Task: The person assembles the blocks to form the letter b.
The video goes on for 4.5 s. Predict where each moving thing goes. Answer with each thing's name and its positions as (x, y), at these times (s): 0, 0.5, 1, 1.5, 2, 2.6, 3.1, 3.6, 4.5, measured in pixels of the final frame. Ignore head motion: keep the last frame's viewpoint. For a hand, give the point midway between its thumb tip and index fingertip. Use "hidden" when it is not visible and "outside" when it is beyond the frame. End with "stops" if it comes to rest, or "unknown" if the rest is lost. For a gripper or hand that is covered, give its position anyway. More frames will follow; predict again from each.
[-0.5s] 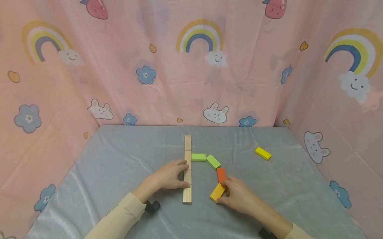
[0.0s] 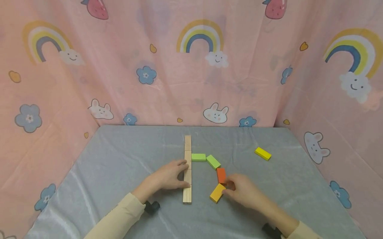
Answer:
yellow rectangular block: (263, 153) (263, 153) (263, 153) (263, 153) (263, 153) (263, 153) (263, 154) (261, 155) (241, 158)
right hand: (227, 188) (239, 174) (249, 161) (259, 153) (268, 151) (274, 152) (272, 155) (270, 157) (249, 160)

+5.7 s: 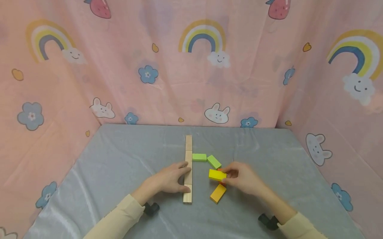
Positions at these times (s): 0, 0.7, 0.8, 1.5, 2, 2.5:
yellow rectangular block: (218, 175) (207, 186) (206, 188) (202, 195) stops
right hand: (226, 176) (216, 187) (215, 188) (211, 195) stops

